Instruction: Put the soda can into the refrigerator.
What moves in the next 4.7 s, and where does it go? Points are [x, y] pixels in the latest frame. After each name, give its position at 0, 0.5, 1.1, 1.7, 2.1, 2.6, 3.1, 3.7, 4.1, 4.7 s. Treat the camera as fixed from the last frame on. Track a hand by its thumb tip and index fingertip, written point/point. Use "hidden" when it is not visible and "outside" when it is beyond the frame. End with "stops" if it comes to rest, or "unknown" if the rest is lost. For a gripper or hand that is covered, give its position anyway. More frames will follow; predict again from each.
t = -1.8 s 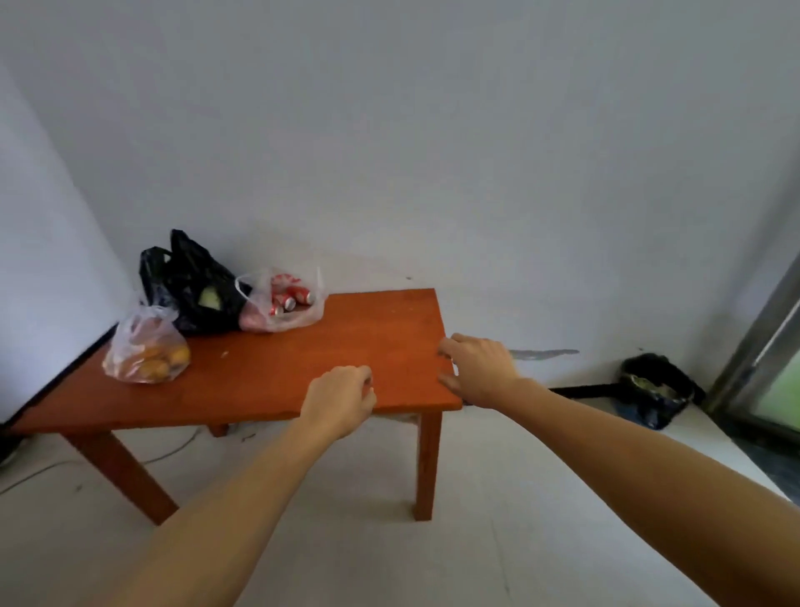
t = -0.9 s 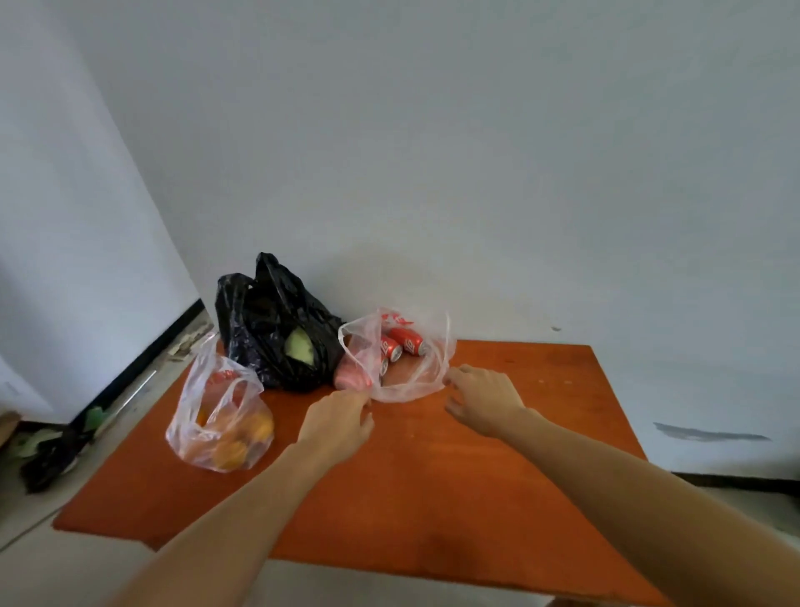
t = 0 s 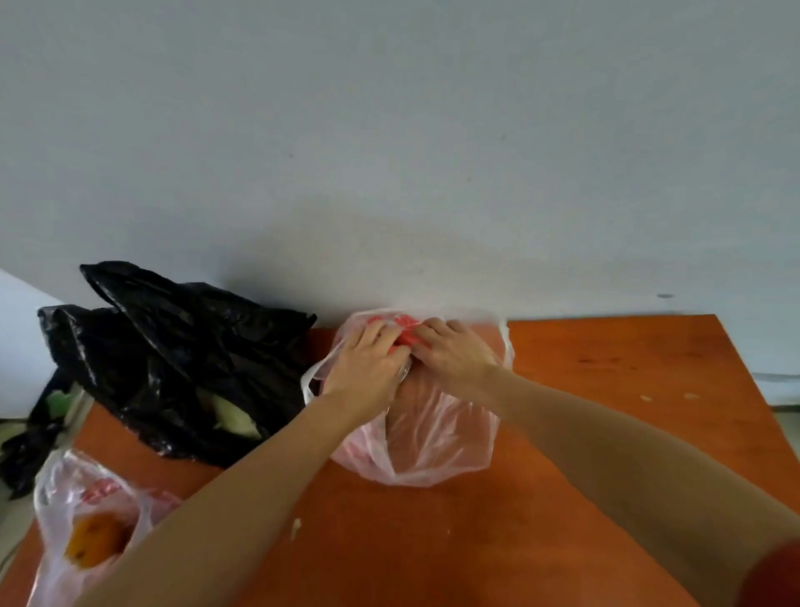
red soda can: [398, 363] [394, 367] [406, 378] [406, 378] [457, 364] outside hidden hidden hidden hidden
red soda can: [408, 333] [416, 341] [460, 376] [487, 389] [581, 427] hidden hidden hidden hidden hidden
left hand: [400, 371]/[403, 359] [397, 377]/[395, 342] [405, 389]/[415, 358] [409, 399]/[423, 362] [453, 405]/[477, 358] unknown
right hand: [428, 368]/[412, 346] [424, 362]/[425, 316] [460, 397]/[478, 350] [480, 410]/[495, 361] [552, 478]/[593, 414] unknown

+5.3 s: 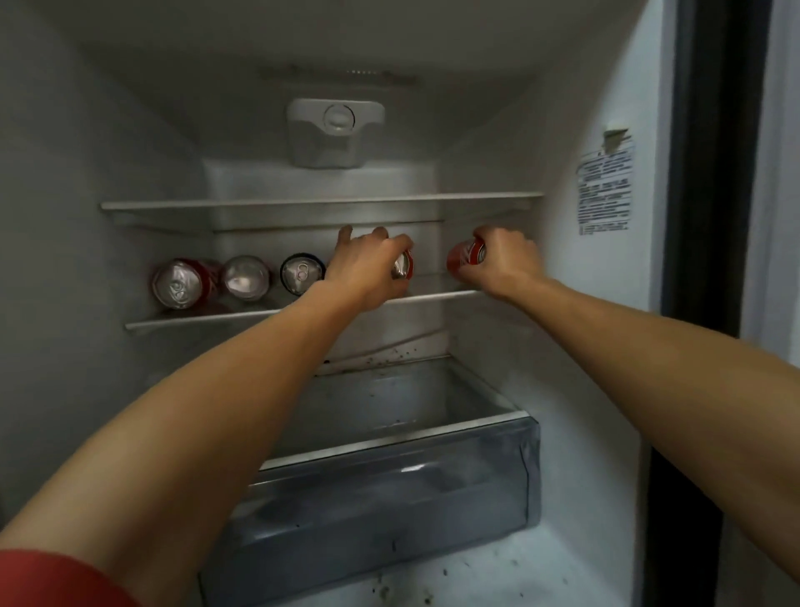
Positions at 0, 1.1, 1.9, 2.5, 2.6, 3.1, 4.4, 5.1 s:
left hand: [410, 282]/[406, 241] [383, 292]/[365, 281] unknown

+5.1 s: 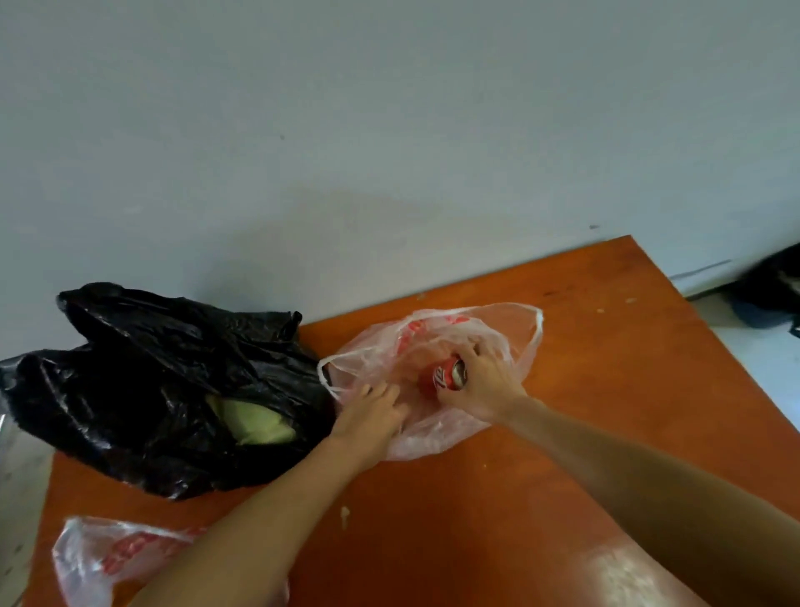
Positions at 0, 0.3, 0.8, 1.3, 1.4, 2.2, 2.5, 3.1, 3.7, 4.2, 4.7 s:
red soda can: [446, 375] [491, 393] [484, 390] outside outside hidden hidden hidden hidden hidden hidden
red soda can: hidden [350, 404] [444, 412] [650, 430] outside hidden hidden hidden hidden hidden hidden
clear plastic bag with red print: [428, 378] [434, 388] [436, 399] [460, 449] [460, 449] hidden hidden hidden hidden hidden hidden
left hand: [383, 423]/[402, 406] [390, 430]/[405, 408] [381, 412]/[402, 383] [617, 431]/[658, 383] [763, 484]/outside unknown
right hand: [438, 394]/[451, 345] [489, 417]/[497, 361] [481, 411]/[489, 360] [765, 452]/outside outside unknown

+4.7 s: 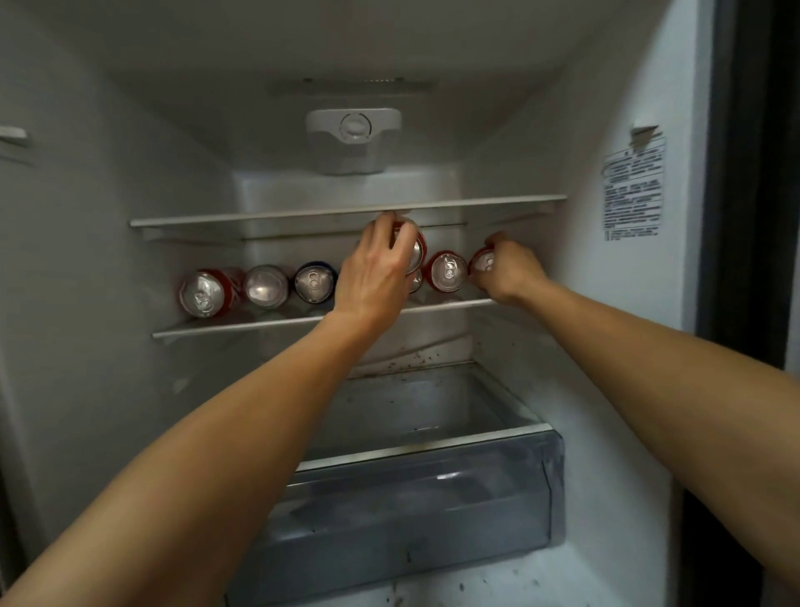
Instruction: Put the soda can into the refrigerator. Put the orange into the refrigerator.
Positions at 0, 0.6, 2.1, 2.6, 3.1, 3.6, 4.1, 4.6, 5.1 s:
red soda can: [410, 247] [411, 260] [404, 279] [404, 279] [404, 279] [404, 279] hidden hidden hidden
clear refrigerator drawer: [406, 513] [406, 513] [391, 513] [400, 604] outside outside outside hidden hidden
left hand: [399, 284]/[403, 240] [418, 281]/[415, 241] [305, 512]/[310, 481] [306, 584]/[295, 563] outside outside unknown
right hand: [468, 278]/[490, 245] [473, 277]/[490, 244] [419, 490]/[426, 431] [445, 543]/[476, 513] outside/[508, 590] outside unknown

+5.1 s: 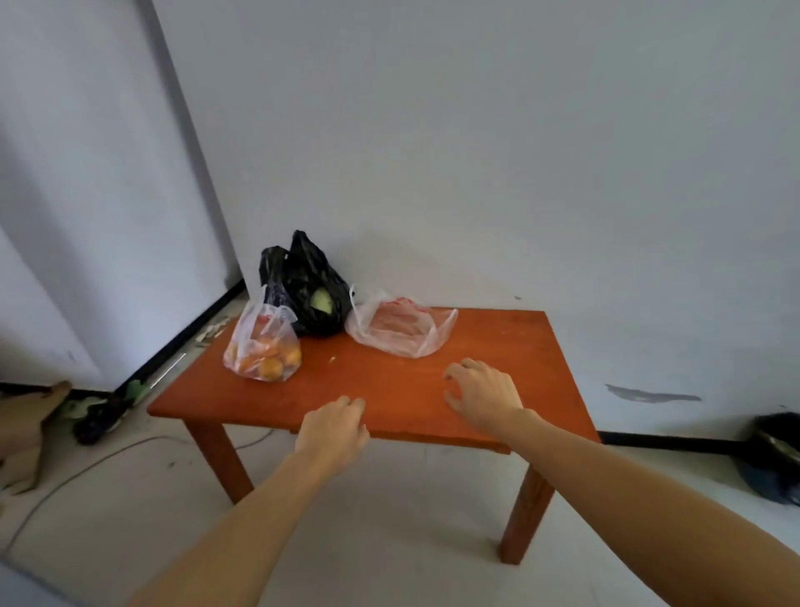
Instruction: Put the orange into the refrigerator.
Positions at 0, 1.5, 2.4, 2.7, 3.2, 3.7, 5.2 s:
orange: hidden hidden hidden hidden [267, 356] [264, 340] outside
orange: hidden [261, 331] [257, 346] [263, 346] [287, 367] [285, 347] outside
left hand: [369, 417]/[366, 408] [247, 328]/[257, 325] [246, 336]/[263, 332] [249, 338]/[266, 334] [262, 356]/[281, 349] [259, 349]/[278, 335] outside
right hand: [444, 384]/[443, 371] [266, 321]/[266, 320] [248, 344]/[260, 341] [245, 351]/[269, 339] [268, 371]/[293, 358] [269, 351]/[292, 338] outside

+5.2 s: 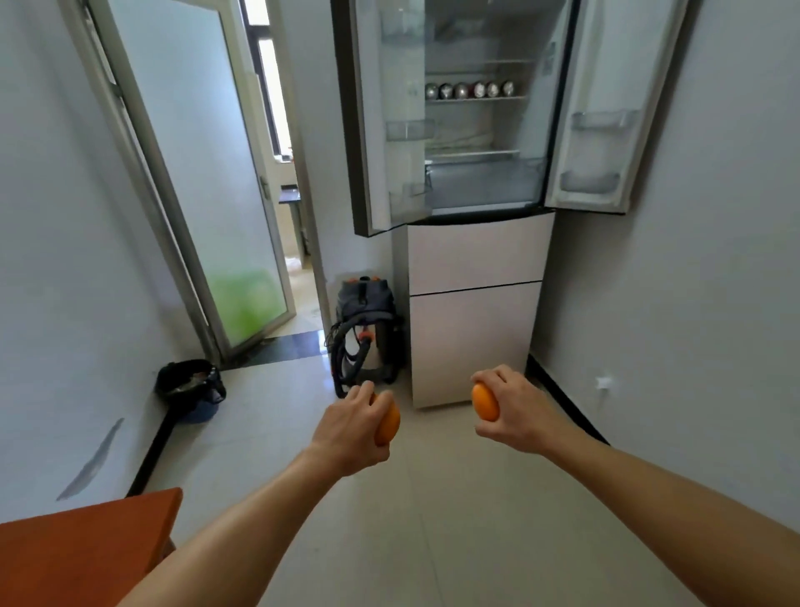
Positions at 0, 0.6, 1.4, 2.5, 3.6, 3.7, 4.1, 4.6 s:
orange: [386, 422] [482, 289] [475, 167] [461, 173] hidden hidden [500, 160] hidden
orange: [485, 400] [546, 288] [518, 181] [470, 184] [481, 174] [482, 173] [482, 173] hidden
left hand: [389, 454]/[391, 399] [483, 306]/[486, 278] [478, 180]/[475, 159] [460, 187]/[455, 180] [460, 161]/[454, 159] [461, 170]/[455, 170] [443, 229]/[434, 229] [422, 360]/[413, 364]
right hand: [473, 428]/[472, 379] [534, 297]/[538, 272] [509, 189]/[513, 170] [474, 187]/[467, 180] [476, 153]/[472, 150] [475, 163]/[470, 160] [456, 214]/[447, 212] [411, 308]/[395, 307]

